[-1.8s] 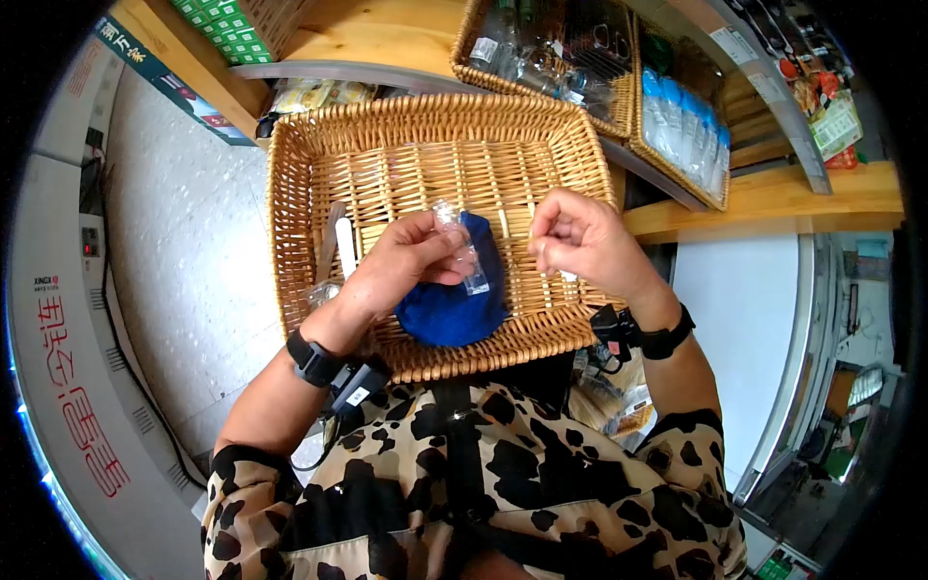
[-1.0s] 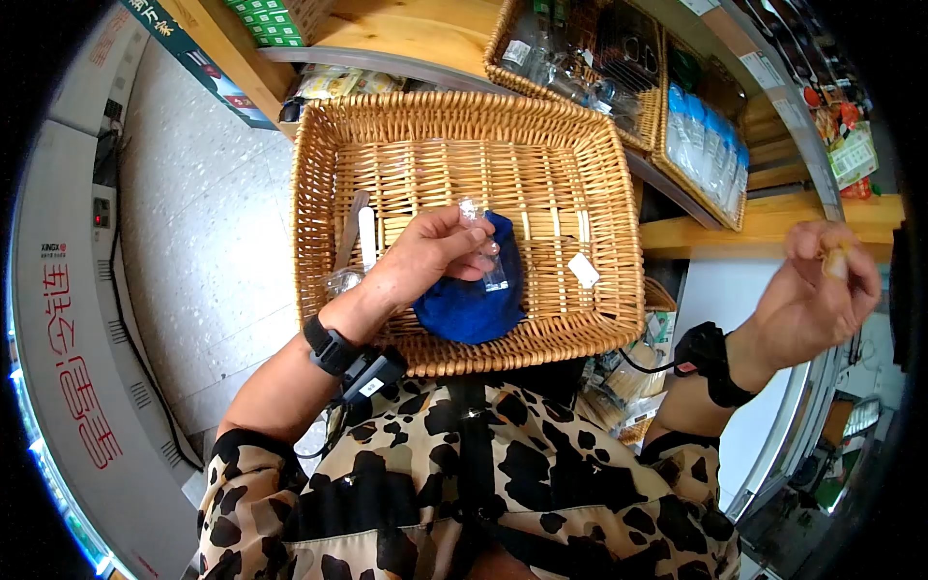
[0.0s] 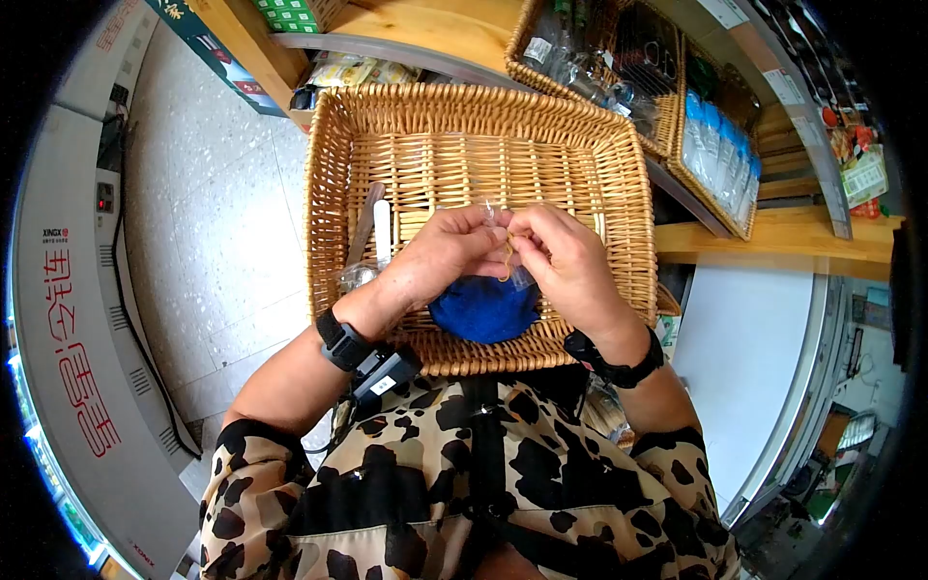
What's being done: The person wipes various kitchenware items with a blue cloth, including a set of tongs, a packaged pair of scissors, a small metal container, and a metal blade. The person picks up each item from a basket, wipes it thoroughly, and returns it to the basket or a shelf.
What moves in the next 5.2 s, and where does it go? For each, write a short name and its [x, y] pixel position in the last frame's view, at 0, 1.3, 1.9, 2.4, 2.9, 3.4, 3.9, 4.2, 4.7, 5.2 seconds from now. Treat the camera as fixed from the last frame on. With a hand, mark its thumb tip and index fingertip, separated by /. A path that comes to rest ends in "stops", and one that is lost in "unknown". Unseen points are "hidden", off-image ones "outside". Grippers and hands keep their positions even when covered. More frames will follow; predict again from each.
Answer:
small clear plastic wrapper: [506, 244] [505, 250] [503, 244] [506, 235] [497, 220] [482, 197] [485, 199] [492, 207] [497, 203] [382, 165]
white paper tag: hidden hidden [597, 274] [580, 264] [523, 254] [509, 225] [515, 218] [523, 245] [519, 244] [392, 204]
left hand: [502, 226]/[517, 226] [501, 232]/[513, 233] [500, 231]/[510, 229] [497, 222]/[508, 220] [502, 236]/[517, 233] [494, 205]/[504, 210] [497, 211]/[512, 214] [507, 223]/[519, 221] [513, 234]/[512, 222] [395, 197]/[404, 173]
right hand: [518, 240]/[521, 231] [523, 250]/[523, 239] [599, 272]/[602, 257] [577, 248]/[580, 240] [517, 239]/[523, 227] [529, 241]/[531, 221] [513, 270]/[516, 263] [523, 232]/[535, 225] [521, 229]/[523, 226] [520, 233]/[517, 233]

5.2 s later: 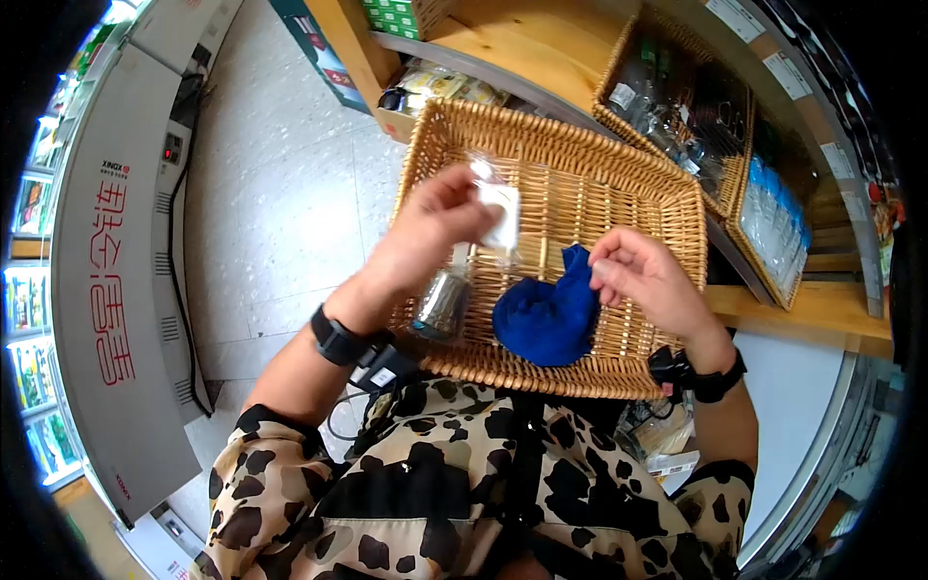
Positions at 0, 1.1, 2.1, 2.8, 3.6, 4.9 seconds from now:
small clear plastic wrapper: [487, 180] [416, 233] [439, 246] stops
white paper tag: [499, 216] [402, 207] [425, 219] stops
small wrapped metal container: [441, 304] [479, 273] [683, 124] stops
left hand: [495, 211]/[504, 191] [395, 203]/[404, 189] [419, 210]/[420, 200] [420, 213]/[420, 205] [417, 216]/[423, 201] [420, 213]/[416, 209]
right hand: [597, 266]/[594, 265] [506, 297]/[476, 258] [681, 134]/[697, 119] [676, 135]/[693, 115] [692, 71]/[641, 51] [480, 254]/[473, 250]

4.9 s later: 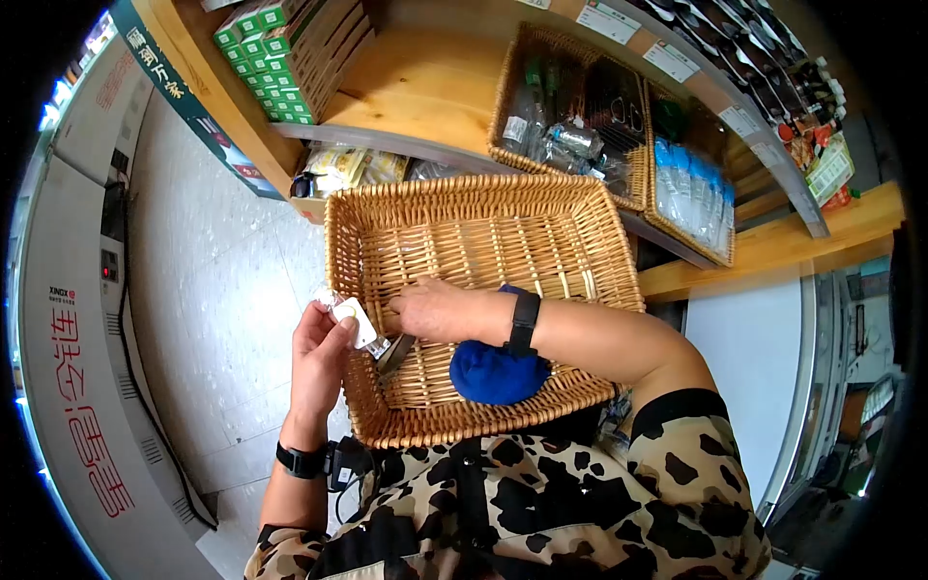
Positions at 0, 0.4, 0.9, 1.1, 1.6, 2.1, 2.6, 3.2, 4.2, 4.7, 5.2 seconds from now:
small clear plastic wrapper: [374, 345] [373, 345] [408, 326] [422, 292] [430, 339] [451, 289] [462, 283] [477, 334] [464, 336] [462, 336] [510, 354]
white paper tag: [355, 322] [355, 322] [402, 300] [427, 309] [428, 310] [446, 333] [456, 329] hidden [469, 320] [468, 317] [553, 338]
pair of flat metal blades: [396, 351] [425, 320] [493, 249] [490, 268] [479, 321] [505, 335] [533, 296] [544, 283] [506, 250] [508, 238] [590, 258]
blue cloth: [499, 371] [499, 371] [499, 371] [499, 371] [499, 371] [499, 371] [499, 371] [499, 371] [499, 371] [517, 344] [609, 278]
left hand: [348, 315]/[344, 312] [348, 318]/[346, 305] [399, 297]/[392, 249] [421, 295]/[436, 288] [406, 284]/[438, 290] [440, 307]/[461, 302] [463, 292]/[467, 308] [493, 306]/[487, 307] [473, 279]/[481, 295] [469, 276]/[479, 283] [558, 304]/[556, 314]
right hand: [415, 329]/[408, 326] [434, 280]/[448, 292] [508, 254]/[495, 248] [509, 271]/[490, 266] [503, 324]/[503, 334] [528, 334]/[534, 343] [570, 290]/[543, 280] [580, 262]/[568, 262] [530, 305]/[519, 278] [548, 342]/[532, 315] [647, 297]/[643, 249]

